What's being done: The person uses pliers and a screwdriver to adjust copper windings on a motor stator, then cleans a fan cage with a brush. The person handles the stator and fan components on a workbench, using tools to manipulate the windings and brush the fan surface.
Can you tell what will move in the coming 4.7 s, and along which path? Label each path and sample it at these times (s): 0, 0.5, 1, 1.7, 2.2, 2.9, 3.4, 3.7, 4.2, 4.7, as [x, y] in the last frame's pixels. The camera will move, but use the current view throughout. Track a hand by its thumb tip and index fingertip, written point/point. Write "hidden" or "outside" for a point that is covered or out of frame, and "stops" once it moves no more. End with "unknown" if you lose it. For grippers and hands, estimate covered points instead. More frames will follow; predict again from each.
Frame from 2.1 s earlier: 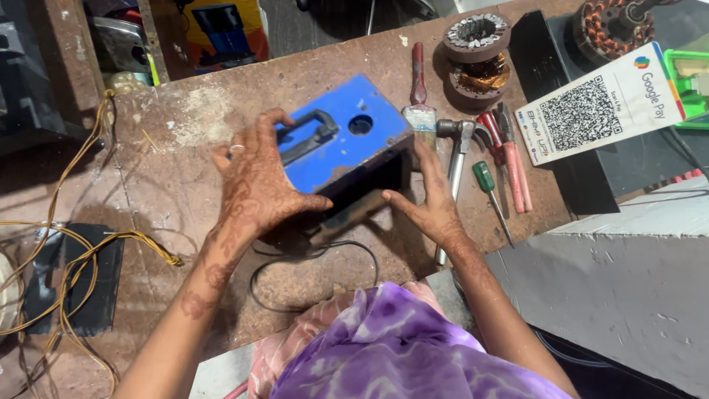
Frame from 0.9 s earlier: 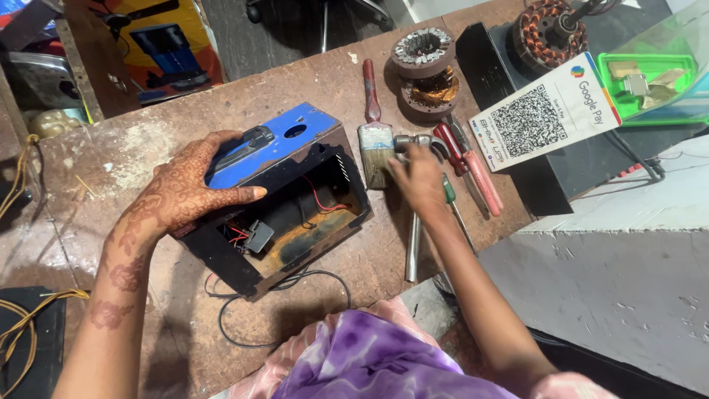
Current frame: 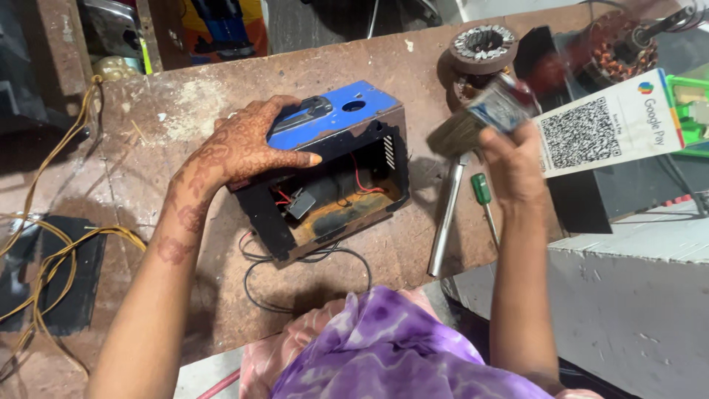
blue metal box casing with cord: [323, 172] [327, 168] [330, 163] [331, 155] [325, 160] [300, 157] [291, 147] [307, 158] [293, 134] [265, 100]
red-handled paint brush: [518, 94] [391, 182] [362, 196] [354, 185] [387, 188] [445, 170] [471, 167] [395, 245] [378, 220] [324, 262]
left hand: [314, 166]/[294, 104] [317, 160]/[299, 99] [319, 156]/[296, 89] [320, 158]/[296, 87] [309, 153]/[291, 89] [285, 156]/[252, 105] [323, 198]/[303, 181] [289, 150]/[279, 167] [251, 111]/[231, 116] [256, 88]/[195, 48]
right hand: [482, 132]/[495, 101] [385, 191]/[382, 171] [347, 208]/[360, 192] [336, 200]/[352, 184] [363, 190]/[391, 179] [428, 182]/[450, 166] [449, 170]/[462, 156] [376, 263]/[372, 249] [376, 217]/[364, 217] [330, 264]/[330, 252]

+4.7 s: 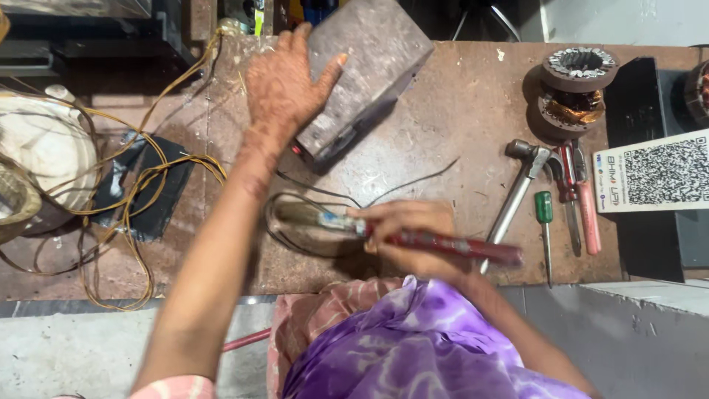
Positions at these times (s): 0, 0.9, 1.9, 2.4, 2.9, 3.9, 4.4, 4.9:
blue metal box casing with cord: [354, 75] [350, 72] [195, 90] [215, 90] stops
red-handled paint brush: [382, 233] [433, 176] [499, 183] [186, 204] [66, 280] [317, 255] [459, 283] [470, 265]
cream table fan with wire cage: [35, 166] [35, 166] [35, 166] [35, 166] outside outside [375, 151] [398, 148]
left hand: [350, 62]/[306, 16] [347, 146]/[333, 41] [179, 143]/[117, 53] unknown
right hand: [382, 241]/[383, 231] [421, 189]/[430, 180] [513, 152]/[503, 168] [157, 236]/[120, 200] [32, 264]/outside [328, 219]/[311, 210] [490, 250]/[486, 251] [510, 236]/[494, 242]

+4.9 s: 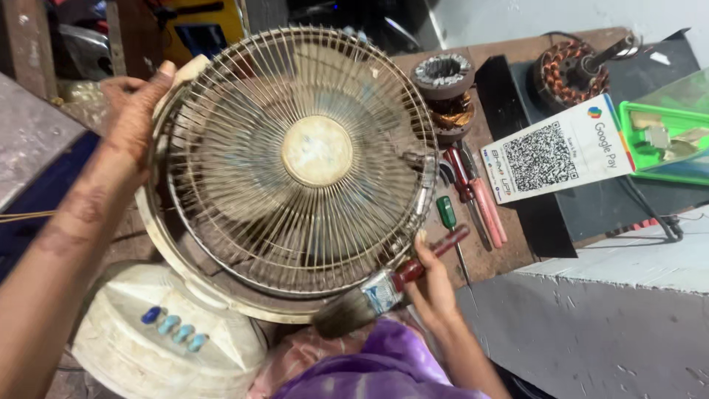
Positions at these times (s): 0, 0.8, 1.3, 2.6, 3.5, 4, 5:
red-handled paint brush: [399, 279] [568, 249] [451, 188] [387, 5] [396, 154] [461, 59] [283, 84]
cream table fan with wire cage: [294, 183] [306, 176] [321, 176] [338, 175] [329, 173] [335, 166] [330, 179]
left hand: [180, 78]/[140, 79] [273, 140]/[227, 83] [289, 137]/[248, 81] [276, 125]/[243, 76] [244, 172]/[232, 131] [243, 186]/[231, 139] [277, 206]/[226, 136]
right hand: [428, 241]/[416, 250] [467, 253]/[453, 242] [439, 194]/[430, 180] [347, 55]/[352, 54] [366, 122]/[374, 145] [425, 25]/[436, 68] [278, 43]/[288, 83]

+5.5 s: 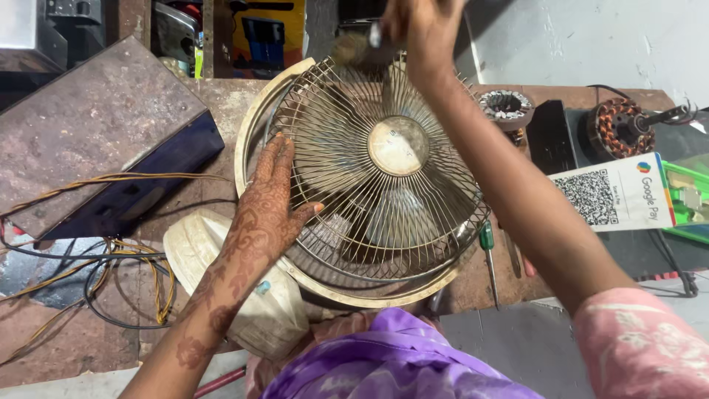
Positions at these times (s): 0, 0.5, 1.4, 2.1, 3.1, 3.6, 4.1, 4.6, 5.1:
red-handled paint brush: [391, 29] outside [571, 140] [555, 202] [500, 109] [461, 129] [567, 145] [509, 154] [499, 68]
cream table fan with wire cage: [371, 183] [371, 182] [362, 184] [352, 184] [352, 180] [359, 188] [356, 183] stops
left hand: [320, 210]/[286, 139] [320, 214]/[288, 145] [389, 186]/[365, 110] [377, 194]/[356, 116] [377, 185]/[358, 109] [390, 198]/[373, 123] [380, 190]/[366, 116] stops

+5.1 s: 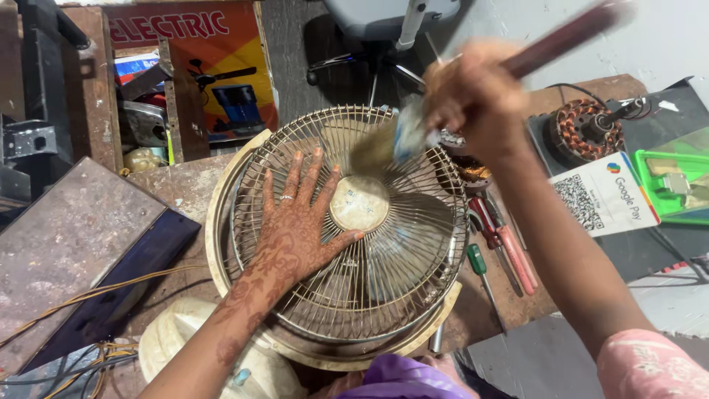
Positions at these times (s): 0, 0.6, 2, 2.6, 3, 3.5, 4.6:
red-handled paint brush: [443, 111] [524, 110] [404, 104] [356, 88] [398, 56] [317, 54] [352, 124]
cream table fan with wire cage: [338, 235] [337, 236] [343, 228] [346, 232] [348, 230] [347, 226] [354, 230]
left hand: [364, 235]/[335, 167] [362, 233]/[332, 165] [362, 227]/[331, 166] [371, 227]/[338, 171] [379, 221]/[345, 165] [393, 255]/[379, 189] [363, 324]/[373, 237]
right hand: [456, 68]/[469, 112] [532, 46]/[526, 80] [411, 64]/[419, 101] [355, 9]/[370, 27] outside/[438, 29] outside/[325, 33] [309, 71]/[353, 104]

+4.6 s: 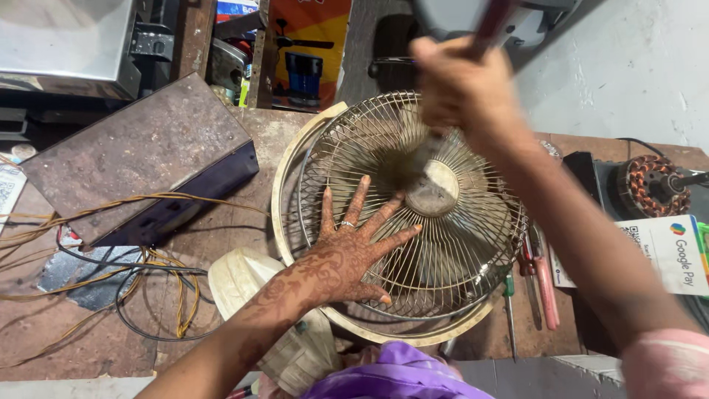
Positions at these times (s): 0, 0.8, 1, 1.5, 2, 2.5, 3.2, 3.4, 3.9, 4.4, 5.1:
red-handled paint brush: [445, 116] [404, 159] [524, 142] [423, 228] [544, 293] [585, 291] [540, 282] [568, 254] [581, 250] [573, 264] [575, 264]
cream table fan with wire cage: [401, 219] [398, 215] [397, 213] [391, 208] [388, 213] [383, 206] [388, 213] [385, 212] [386, 214] [386, 216] [387, 209]
left hand: [385, 310]/[417, 232] [378, 304]/[413, 233] [374, 297]/[410, 229] [322, 235]/[345, 152] [338, 255]/[342, 158] [398, 258]/[397, 169] [378, 276]/[403, 185] [374, 276]/[401, 185] [368, 282]/[402, 195] [368, 289]/[404, 197] [359, 283]/[398, 192]
right hand: [424, 55]/[452, 97] [419, 108]/[417, 152] [488, 94]/[498, 133] [453, 218]/[441, 243] [620, 305]/[565, 331] [623, 293]/[572, 305] [541, 232]/[531, 268] [544, 246]/[547, 280] [576, 230]/[571, 268] [600, 224]/[575, 267] [659, 280]/[620, 263]

